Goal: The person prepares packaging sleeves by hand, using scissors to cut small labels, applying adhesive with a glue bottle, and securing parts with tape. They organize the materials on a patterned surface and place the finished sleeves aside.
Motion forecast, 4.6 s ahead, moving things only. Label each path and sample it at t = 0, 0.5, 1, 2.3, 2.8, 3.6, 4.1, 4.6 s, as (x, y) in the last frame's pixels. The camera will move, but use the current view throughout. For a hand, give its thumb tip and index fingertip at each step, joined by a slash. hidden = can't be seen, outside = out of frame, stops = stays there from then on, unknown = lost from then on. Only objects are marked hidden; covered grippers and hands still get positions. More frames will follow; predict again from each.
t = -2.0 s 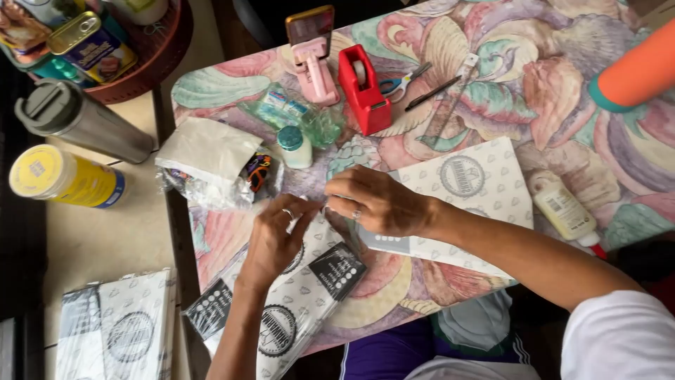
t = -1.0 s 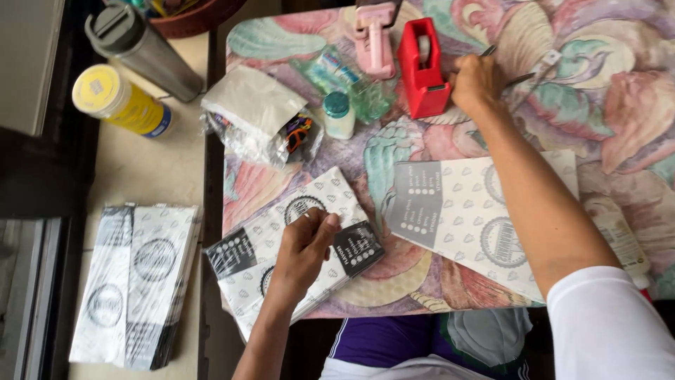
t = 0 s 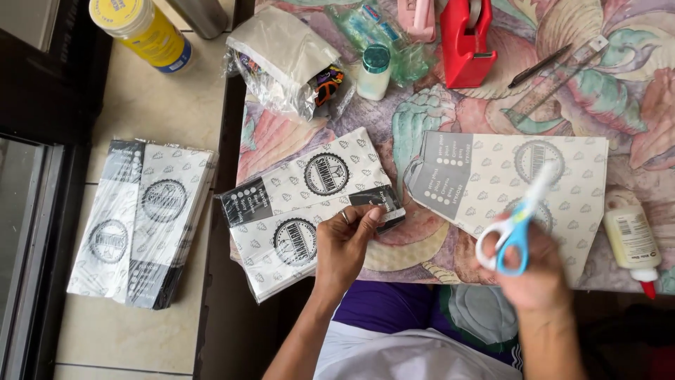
blue and white scissors: (521, 216) (434, 280) (426, 270) (542, 114) (508, 93) (498, 94) stops
small white label strip: (392, 214) (415, 238) (415, 241) hidden (378, 126) hidden hidden hidden
clear plastic bag with white pouch and supplies: (287, 63) (287, 63) (287, 63) (287, 63) (287, 63) (288, 53) (270, 45) (282, 50)
left hand: (379, 212)/(384, 214) (399, 234)/(380, 224) (402, 236)/(381, 227) (367, 149)/(349, 140) (369, 121)/(356, 111) (286, 62)/(287, 58) (301, 62)/(303, 62) (306, 81)/(294, 46)
right hand: (507, 258)/(498, 224) (432, 306)/(427, 283) (425, 294)/(424, 268) (547, 137)/(559, 125) (508, 99)/(513, 84) (336, 67)/(331, 66) (295, 64)/(304, 69) (342, 72)/(326, 67)

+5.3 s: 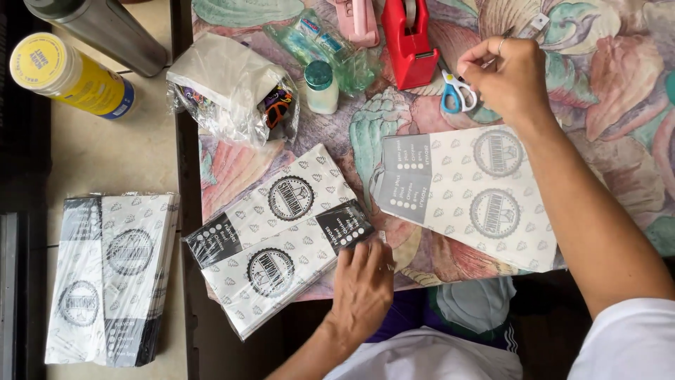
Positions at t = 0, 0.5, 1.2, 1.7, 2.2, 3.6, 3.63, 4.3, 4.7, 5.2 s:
piece of clear tape: hidden hidden (422, 60) (428, 93) (447, 83) (391, 265) (391, 265) (387, 261) (344, 258) (265, 226)
left hand: (394, 261)/(386, 254) (400, 280)/(391, 273) (395, 272)/(395, 275) (392, 278)/(366, 282) (393, 274)/(388, 268) (389, 278)/(391, 292) (390, 278)/(391, 292) (392, 275)/(390, 289) (354, 276)/(351, 288) (272, 245)/(280, 256)
right hand: (462, 68)/(463, 64) (432, 38)/(430, 52) (422, 54)/(425, 53) (429, 79)/(427, 82) (456, 75)/(452, 80) (403, 258)/(398, 261) (402, 258)/(396, 260) (395, 247)/(375, 252) (355, 263)/(358, 266) (279, 227)/(268, 214)

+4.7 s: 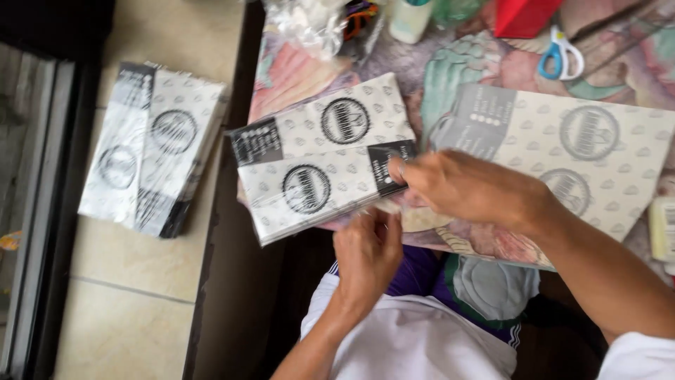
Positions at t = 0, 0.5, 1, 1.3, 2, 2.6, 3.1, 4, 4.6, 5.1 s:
plastic-wrapped pack of printed sleeves: (323, 154) (329, 164) (332, 164) (332, 161) (329, 213) (95, 160) (144, 145) stops
stack of flat printed sleeve sheets: (559, 158) (559, 158) (559, 158) (559, 158) (559, 158) (559, 158) (559, 158) (550, 145) (548, 152) (544, 158)
piece of clear tape: (392, 196) (317, 144) hidden hidden hidden hidden hidden hidden hidden hidden
left hand: (395, 218)/(387, 229) (319, 165)/(323, 179) (317, 175)/(307, 172) (403, 242)/(399, 245) (315, 240)/(307, 235) (45, 146)/(51, 132) (100, 139)/(84, 137) (488, 118)/(441, 105) (488, 129)/(439, 113) (479, 134)/(431, 126)
right hand: (407, 201)/(408, 206) (330, 150)/(323, 134) (355, 103)/(358, 95) (335, 114)/(336, 93) (346, 176)/(347, 159) (171, 188)/(181, 164) (190, 208)/(195, 154) (609, 198)/(629, 202) (612, 186)/(613, 198) (610, 186)/(614, 196)

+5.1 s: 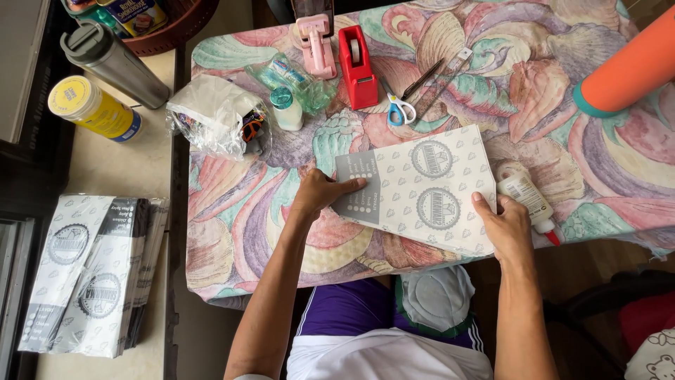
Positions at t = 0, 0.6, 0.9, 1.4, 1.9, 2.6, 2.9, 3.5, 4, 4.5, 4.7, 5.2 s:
stack of flat printed sleeve sheets: (417, 188) (417, 190) (414, 193) (401, 223) (367, 255) (362, 267) (370, 251) (388, 223) (393, 234) (389, 198) (388, 205) (386, 209)
left hand: (364, 185)/(334, 189) (376, 177)/(347, 184) (363, 184)/(337, 187) (350, 225)/(331, 226) (306, 269)/(300, 265) (308, 278)/(291, 275) (308, 266)/(292, 255) (335, 249)/(300, 228) (340, 248)/(304, 223) (341, 232)/(307, 210) (349, 229)/(315, 226) (336, 234)/(297, 205)
right hand: (470, 193)/(484, 199) (472, 197)/(480, 202) (473, 200)/(479, 204) (464, 231)/(474, 226) (440, 276)/(451, 257) (427, 273)/(433, 257) (439, 270)/(436, 254) (446, 244)/(462, 192) (435, 250)/(445, 203) (443, 208)/(458, 187) (428, 189)/(438, 182) (421, 191)/(436, 191)

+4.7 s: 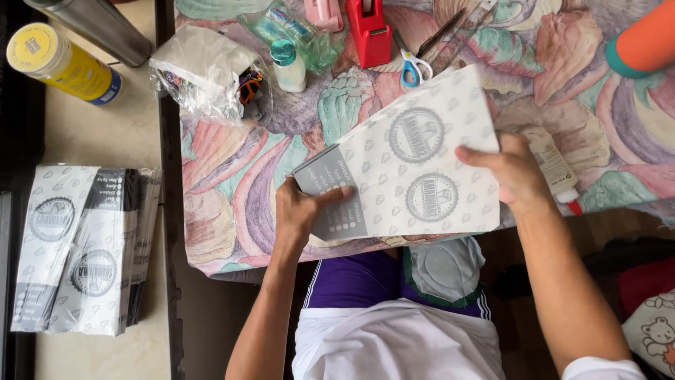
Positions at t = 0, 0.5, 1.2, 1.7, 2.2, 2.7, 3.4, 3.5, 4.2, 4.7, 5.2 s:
left hand: (360, 195)/(321, 193) (345, 201)/(302, 171) (375, 233)/(371, 232) (379, 228)/(372, 229) (379, 228)/(372, 229) (371, 227)/(369, 226) stops
right hand: (444, 152)/(455, 145) (434, 155)/(450, 155) (466, 185)/(492, 151) unknown

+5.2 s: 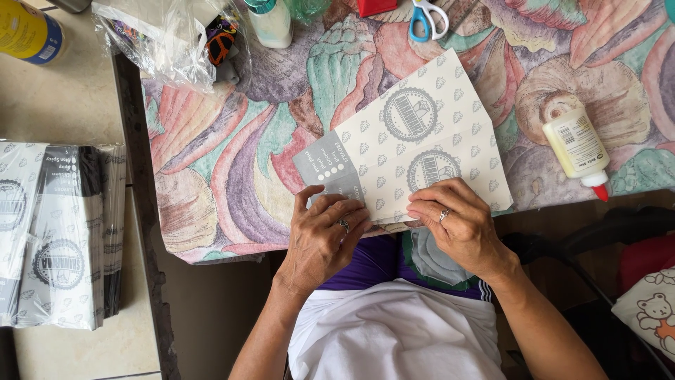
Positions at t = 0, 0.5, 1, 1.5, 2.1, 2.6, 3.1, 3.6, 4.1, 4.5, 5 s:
left hand: (371, 217)/(368, 214) (371, 213)/(368, 212) (352, 220)/(354, 217) (348, 218)/(346, 216) (333, 231)/(328, 220) (331, 220)/(330, 219) (333, 224)/(328, 220) (330, 227)/(325, 226) (332, 220)/(327, 225) (332, 220)/(325, 227) (333, 228)/(327, 215)
right hand: (411, 208)/(409, 209) (382, 218)/(384, 215) (386, 211)/(384, 213) (381, 217)/(380, 217) (382, 216)/(380, 217) (381, 213)/(380, 216) (383, 218)/(378, 219) (384, 219)/(380, 219) (378, 212)/(382, 214) (379, 210)/(380, 216) (384, 217)/(387, 222)

